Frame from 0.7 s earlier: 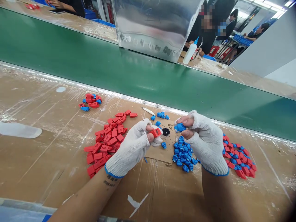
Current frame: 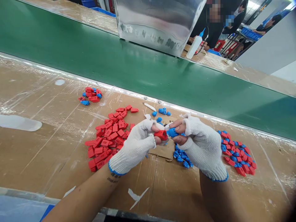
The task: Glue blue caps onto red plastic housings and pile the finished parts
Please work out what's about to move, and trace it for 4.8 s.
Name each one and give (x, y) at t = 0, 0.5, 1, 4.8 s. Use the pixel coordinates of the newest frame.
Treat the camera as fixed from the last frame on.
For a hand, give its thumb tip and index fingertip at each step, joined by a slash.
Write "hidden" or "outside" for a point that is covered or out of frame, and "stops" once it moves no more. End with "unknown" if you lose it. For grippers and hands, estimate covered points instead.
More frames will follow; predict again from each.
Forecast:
left hand: (165, 139)/(156, 131) (158, 137)/(152, 138) (156, 137)/(149, 142) (75, 138)/(76, 144)
right hand: (171, 133)/(172, 137) (168, 133)/(171, 130) (165, 137)/(171, 137) unknown

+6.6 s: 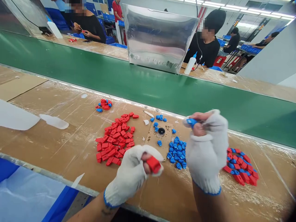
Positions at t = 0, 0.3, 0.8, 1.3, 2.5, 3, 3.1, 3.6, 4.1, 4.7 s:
red plastic housing: (153, 164) (146, 152) (146, 145) (147, 144) hidden hidden hidden hidden hidden hidden
blue plastic cap: (191, 123) (202, 122) (173, 137) (155, 144) hidden hidden hidden hidden hidden hidden
red plastic housing: hidden hidden hidden hidden hidden hidden (129, 112) (139, 122) (147, 138) (140, 122)
blue plastic cap: hidden hidden hidden hidden hidden hidden hidden hidden (157, 135) (165, 129)
left hand: (158, 166)/(152, 171) (147, 150)/(138, 155) (147, 146)/(139, 147) (149, 146)/(143, 144) (134, 113)/(134, 113) (131, 115)/(132, 113) (132, 114)/(131, 110) (143, 123)/(138, 122) (159, 139)/(156, 142) (141, 119)/(143, 119)
right hand: (192, 124)/(195, 119) (204, 122)/(209, 118) (173, 139)/(178, 137) (155, 145)/(162, 155) unknown

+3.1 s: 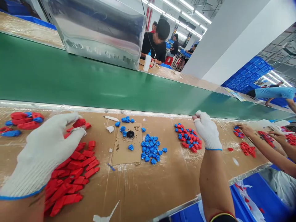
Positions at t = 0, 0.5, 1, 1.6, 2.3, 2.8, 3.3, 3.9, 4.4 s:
red plastic housing: (79, 123) (95, 135) (112, 151) (98, 133) (96, 133) (95, 133) (101, 134) (108, 140) (109, 144)
blue plastic cap: hidden hidden (124, 142) (133, 131) (132, 131) (132, 132) (132, 124) (117, 134) (114, 141)
left hand: (83, 127)/(82, 120) (103, 135)/(95, 135) (127, 147)/(125, 151) (100, 129)/(102, 129) (99, 126)/(88, 133) (95, 124)/(89, 133) (104, 131)/(101, 134) (109, 143)/(99, 145) (105, 149)/(112, 146)
right hand: (190, 119)/(189, 120) (161, 138)/(160, 138) (124, 145)/(125, 153) (139, 133)/(135, 132) (138, 132)/(134, 132) (140, 131)/(132, 132) (134, 127)/(136, 124) (118, 137)/(120, 135) (108, 145)/(116, 148)

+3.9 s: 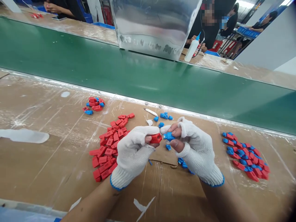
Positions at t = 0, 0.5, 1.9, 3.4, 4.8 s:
red plastic housing: (156, 138) (160, 145) hidden hidden hidden
blue plastic cap: (168, 136) (165, 144) hidden hidden hidden
red plastic housing: (131, 115) (131, 115) (153, 128) (148, 124) (151, 125)
blue plastic cap: hidden hidden hidden (171, 133) (184, 128)
left hand: (156, 142)/(149, 142) (155, 148)/(160, 147) (157, 129)/(156, 127) (153, 126)/(149, 122) (157, 124)/(155, 127)
right hand: (169, 139)/(174, 139) (163, 148)/(167, 152) (193, 143)/(187, 141) (177, 132)/(174, 137) (187, 127)/(184, 127)

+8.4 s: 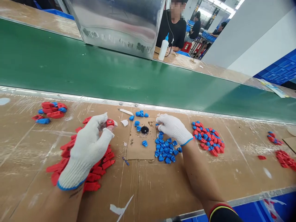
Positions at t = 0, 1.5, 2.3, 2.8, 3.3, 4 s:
red plastic housing: (110, 123) (123, 128) (123, 128) (124, 128) (126, 128) (128, 130)
blue plastic cap: hidden (147, 129) (149, 127) (148, 128) (147, 128) (154, 123)
left hand: (110, 126)/(109, 121) (124, 132)/(127, 124) (123, 131)/(128, 126) (123, 132)/(129, 127) (123, 131)/(128, 124) (126, 134)/(130, 127)
right hand: (161, 127)/(159, 127) (153, 130)/(145, 127) (157, 129)/(148, 128) (157, 131)/(147, 129) (156, 129)/(147, 129) (157, 124)/(158, 124)

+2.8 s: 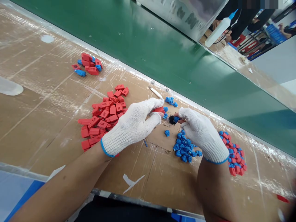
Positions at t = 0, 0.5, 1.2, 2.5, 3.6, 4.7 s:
blue plastic cap: (176, 118) (177, 119) (195, 117) (189, 146) hidden hidden
red plastic housing: hidden hidden hidden hidden (129, 101) (140, 98)
left hand: (157, 113)/(164, 111) (158, 113)/(163, 107) (160, 117)/(164, 111) (179, 129)/(170, 142) (134, 100)/(130, 94) (144, 101)/(140, 97)
right hand: (185, 125)/(175, 119) (186, 124)/(177, 120) (198, 120)/(203, 121) (232, 139)/(198, 134) (243, 140)/(235, 137) (194, 123)/(191, 128)

